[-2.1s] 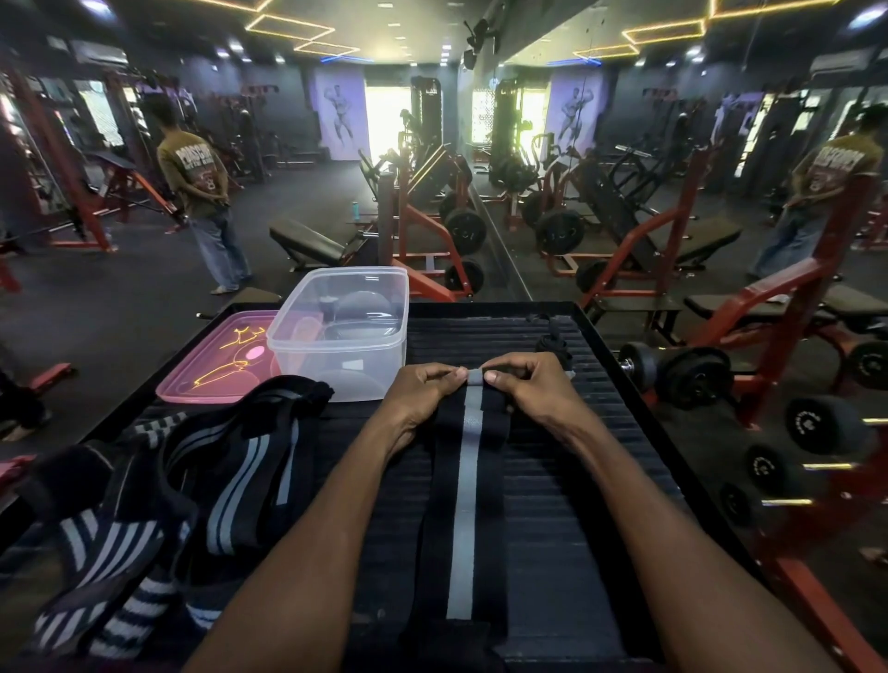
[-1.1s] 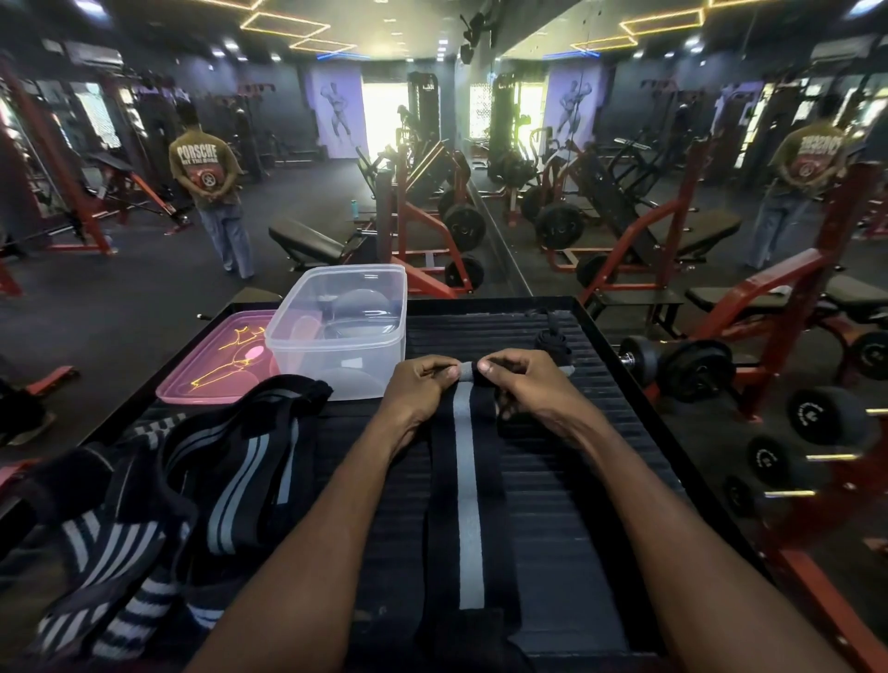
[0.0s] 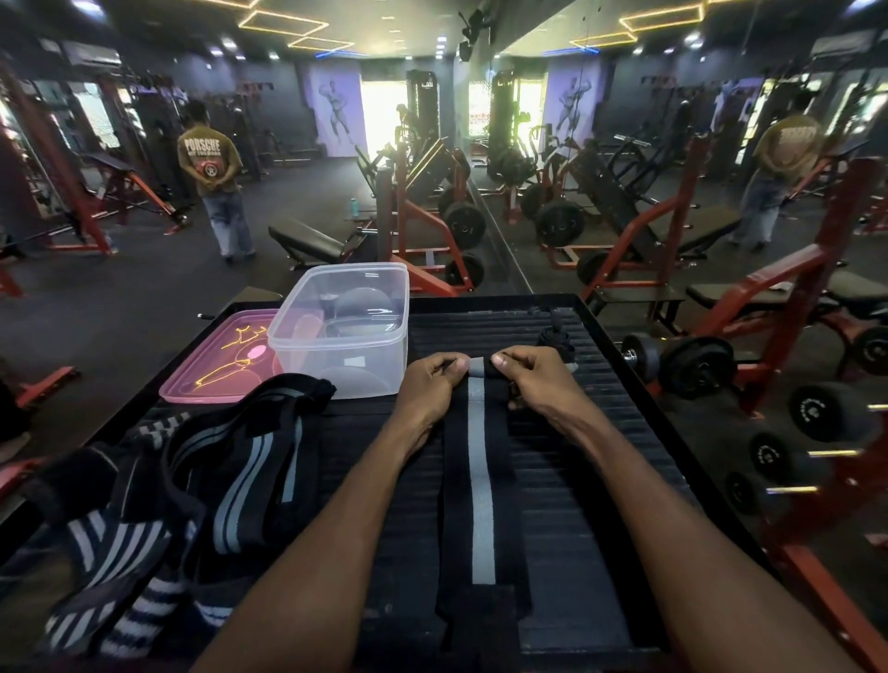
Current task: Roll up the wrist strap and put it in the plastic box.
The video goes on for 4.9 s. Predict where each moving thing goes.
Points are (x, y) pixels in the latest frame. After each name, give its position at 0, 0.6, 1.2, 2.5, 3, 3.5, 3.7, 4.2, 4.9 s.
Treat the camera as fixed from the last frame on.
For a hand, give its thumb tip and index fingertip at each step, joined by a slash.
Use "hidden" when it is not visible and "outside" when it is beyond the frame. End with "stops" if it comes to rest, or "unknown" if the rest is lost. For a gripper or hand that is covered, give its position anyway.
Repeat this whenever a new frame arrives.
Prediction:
black wrist strap with one grey stripe: (480, 479) (480, 472) (481, 466) (478, 467) (479, 453) (480, 441) (473, 437) (472, 426) (481, 403)
left hand: (465, 360)/(474, 361) (472, 349)/(480, 360) (479, 361)/(478, 365) (462, 353)/(471, 369) (472, 357)/(472, 363) (480, 353)/(470, 368) (475, 369)/(470, 362) (485, 367)/(485, 367) (465, 350)/(472, 357)
right hand: (496, 356)/(486, 365) (493, 358)/(486, 358) (494, 370)/(489, 361) (491, 364)/(475, 362) (490, 370)/(480, 353) (487, 370)/(483, 355) (483, 362)/(480, 371) (485, 368)/(484, 355) (468, 347)/(469, 343)

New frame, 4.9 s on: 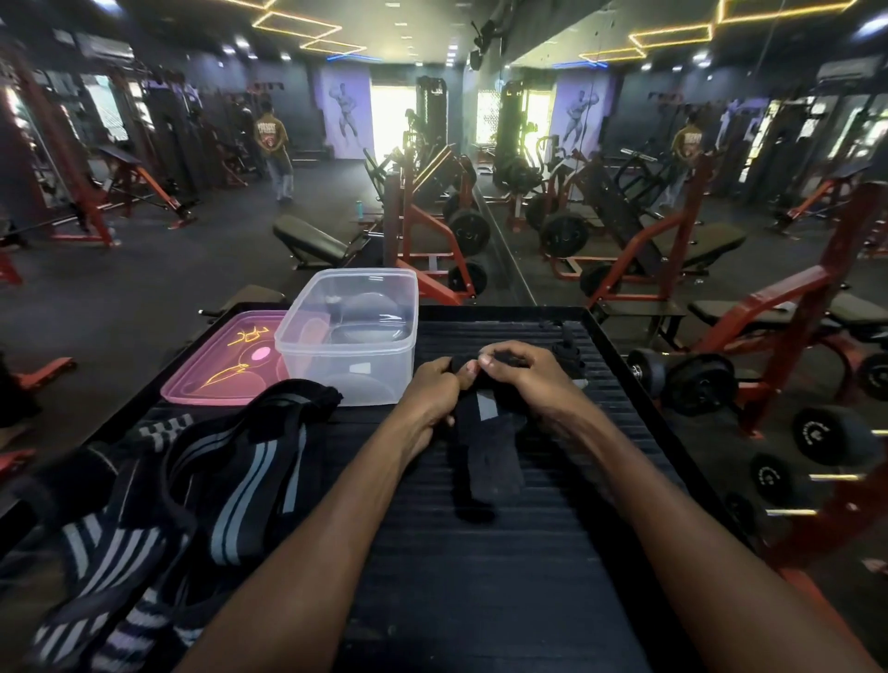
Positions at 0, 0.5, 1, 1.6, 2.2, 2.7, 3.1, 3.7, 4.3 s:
black wrist strap with one grey stripe: (490, 416) (501, 392) (496, 374) (498, 380) (498, 379) (492, 379) (502, 377) (519, 370) (515, 366)
left hand: (475, 361)/(482, 369) (490, 364)/(488, 371) (495, 371)/(488, 361) (500, 363)/(493, 372) (495, 375)/(492, 359) (494, 401)/(482, 368) (499, 404)/(485, 387) (497, 406)/(501, 384) (492, 404)/(497, 392)
right hand: (479, 359)/(480, 355) (495, 381)/(496, 360) (506, 369)/(500, 361) (501, 379)/(496, 363) (497, 388)/(496, 365) (493, 385)/(507, 363) (497, 387)/(512, 360) (511, 374)/(530, 355) (508, 371)/(537, 340)

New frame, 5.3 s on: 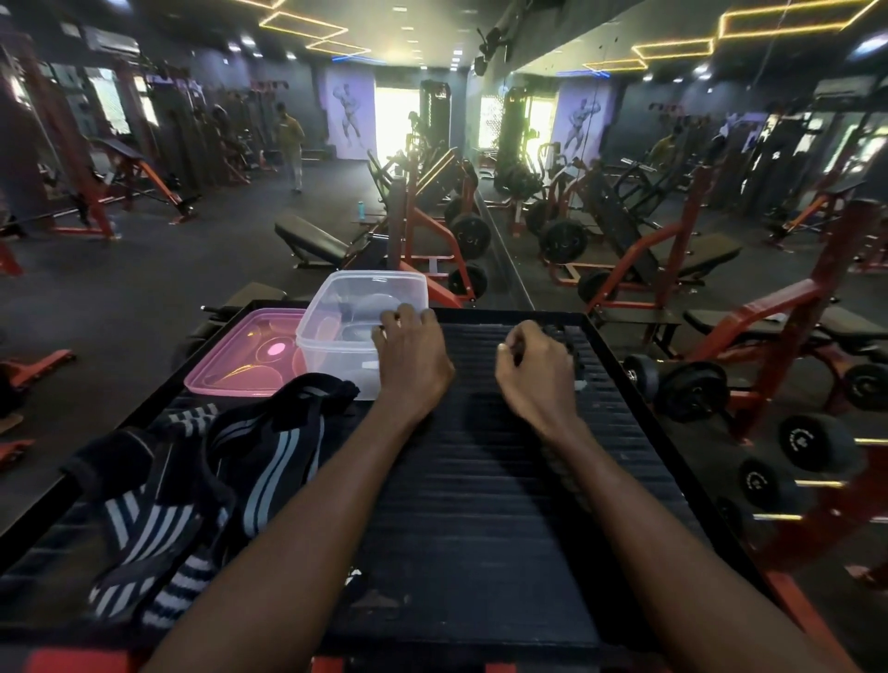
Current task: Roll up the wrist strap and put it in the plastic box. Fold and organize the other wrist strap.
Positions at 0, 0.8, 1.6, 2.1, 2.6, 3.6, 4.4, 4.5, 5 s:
black wrist strap with one grey stripe: hidden hidden (522, 375) (522, 375) (522, 375) (522, 375) (534, 337) (537, 278) (438, 310)
black wrist strap with one grey stripe: (570, 366) (570, 366) (570, 366) (469, 266) (416, 317) (406, 320) stops
clear plastic box: (361, 330) (419, 351) (427, 355) stops
left hand: (436, 350)/(422, 327) (479, 370)/(483, 376) (443, 322)/(449, 326) (380, 319)/(380, 322) (383, 333)/(375, 314) (386, 332)/(383, 320) (390, 330)/(382, 316) (391, 330)/(383, 318) (394, 324)/(386, 325)
right hand: (502, 344)/(503, 351) (493, 359)/(490, 371) (551, 373)/(574, 356) (454, 268)/(473, 247) (407, 313)/(414, 295) (450, 305)/(454, 296) (526, 332)/(536, 317) (521, 286)/(545, 269) (432, 310)/(438, 291)

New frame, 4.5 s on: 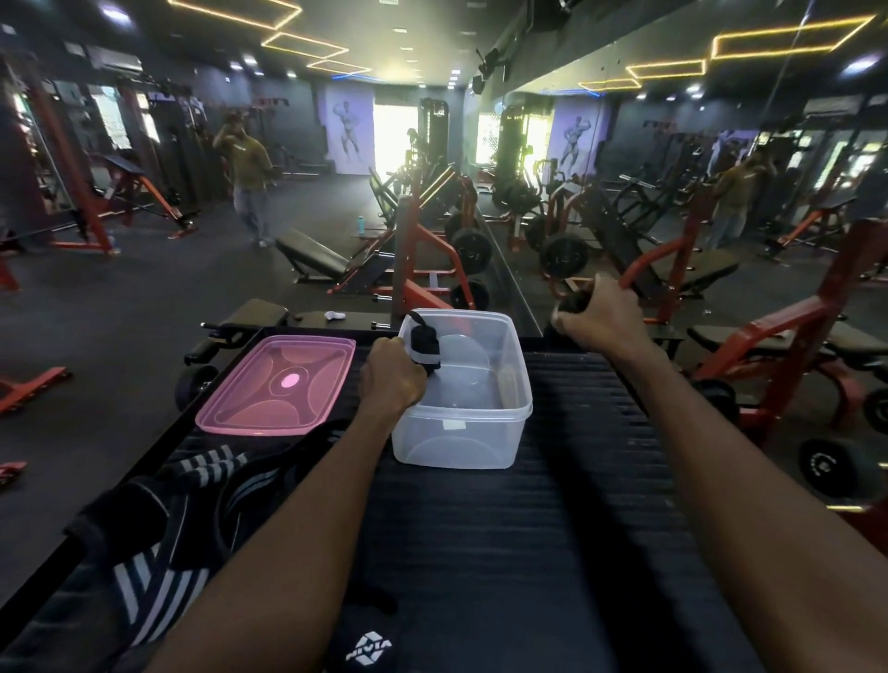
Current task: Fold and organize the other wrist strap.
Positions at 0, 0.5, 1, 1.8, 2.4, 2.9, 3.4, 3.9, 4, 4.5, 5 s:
black wrist strap with one grey stripe: (572, 311) (461, 340) (449, 351) (453, 352) stops
black wrist strap with two grey stripes: (257, 488) (257, 488) (257, 488) (257, 488) (311, 574) (356, 585) (455, 539) (535, 495) (576, 491) (613, 511) (623, 530)
black wrist strap with two grey stripes: hidden hidden hidden outside outside (303, 622) (332, 593) (285, 528) stops
left hand: (416, 364)/(406, 350) (420, 359)/(409, 358) (410, 367)/(400, 343) (356, 367)/(363, 384) (323, 441)/(324, 420) (277, 437)/(284, 422) (344, 409)/(346, 411) (472, 483)/(443, 491) (469, 501)/(443, 501) (495, 491)/(476, 500) (539, 534)/(552, 494)
right hand: (554, 319)/(578, 301) (456, 340)/(461, 320) (444, 352)/(466, 318) (414, 327)/(411, 338) (339, 474)/(364, 468) (392, 460)/(406, 458) (485, 425)/(475, 411) (554, 432)/(602, 389) (583, 434)/(636, 400) (595, 450)/(596, 422) (580, 465)/(594, 452)

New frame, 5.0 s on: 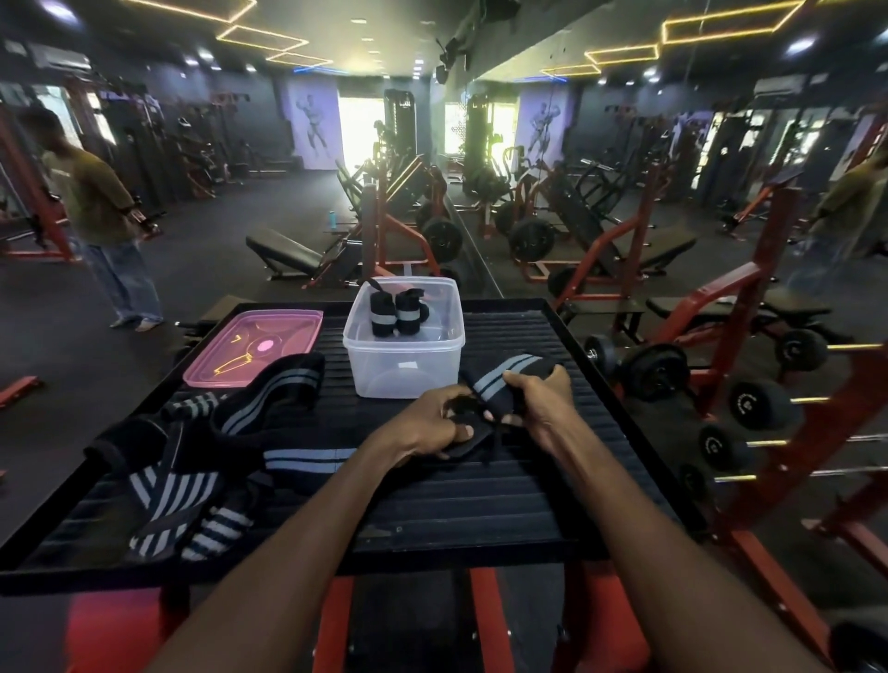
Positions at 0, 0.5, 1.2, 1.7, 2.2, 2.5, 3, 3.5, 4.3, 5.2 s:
black wrist strap with two grey stripes: (497, 389) (510, 410) (503, 429) (499, 423) (502, 426) (501, 432) (500, 432) (497, 433) (501, 436) (507, 441)
left hand: (467, 431)/(479, 404) (483, 396)/(479, 361) (504, 336)/(496, 343) (503, 340)/(492, 346) (506, 345)/(505, 346) (502, 353)/(505, 357) (498, 356)/(501, 357) (500, 347)/(499, 357) (495, 350)/(500, 351) (495, 359)/(496, 357)
right hand: (499, 380)/(511, 371) (501, 366)/(512, 371) (502, 331)/(504, 341) (507, 347)/(512, 349) (515, 352)/(514, 347) (517, 362)/(511, 359) (508, 359)/(504, 355) (505, 364)/(501, 351) (512, 356)/(507, 349) (510, 358)/(505, 355)

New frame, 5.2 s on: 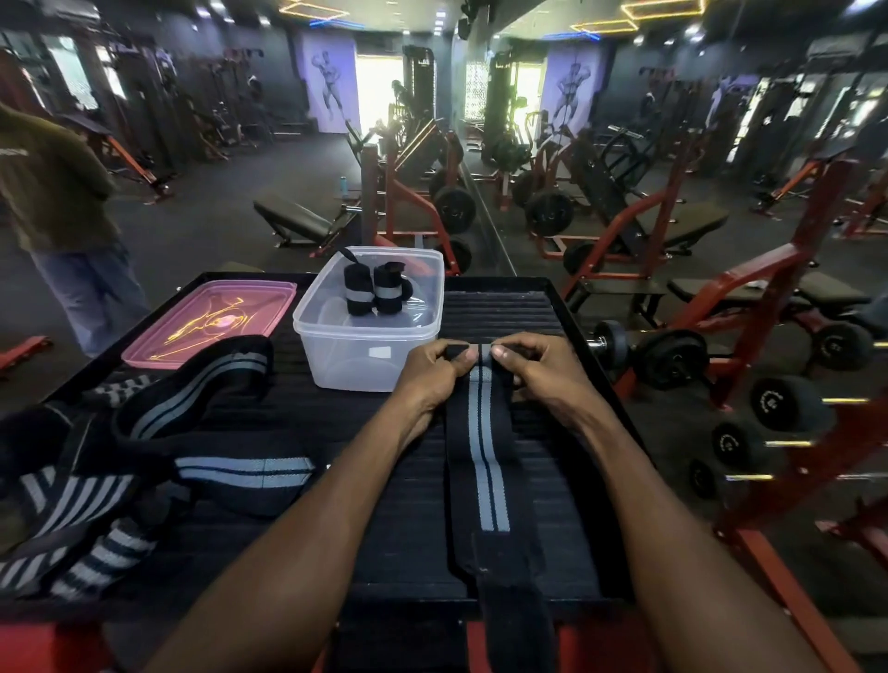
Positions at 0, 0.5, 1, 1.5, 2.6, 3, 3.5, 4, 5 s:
black wrist strap with two grey stripes: (484, 451) (484, 451) (491, 441) (496, 435) (491, 426) (499, 416) (489, 390) (491, 379) (472, 376)
left hand: (478, 351)/(479, 349) (477, 358)/(473, 358) (469, 356)/(472, 351) (481, 354)/(478, 352) (483, 364)/(480, 357) (492, 362)/(490, 366) (485, 357)/(480, 356) (489, 367)/(481, 355) (480, 387)/(477, 358)
right hand: (495, 351)/(490, 347) (491, 357)/(485, 345) (498, 364)/(491, 341) (497, 366)/(495, 341) (490, 362)/(493, 350) (496, 366)/(495, 346) (496, 370)/(491, 346) (492, 368)/(490, 348) (486, 366)/(486, 365)

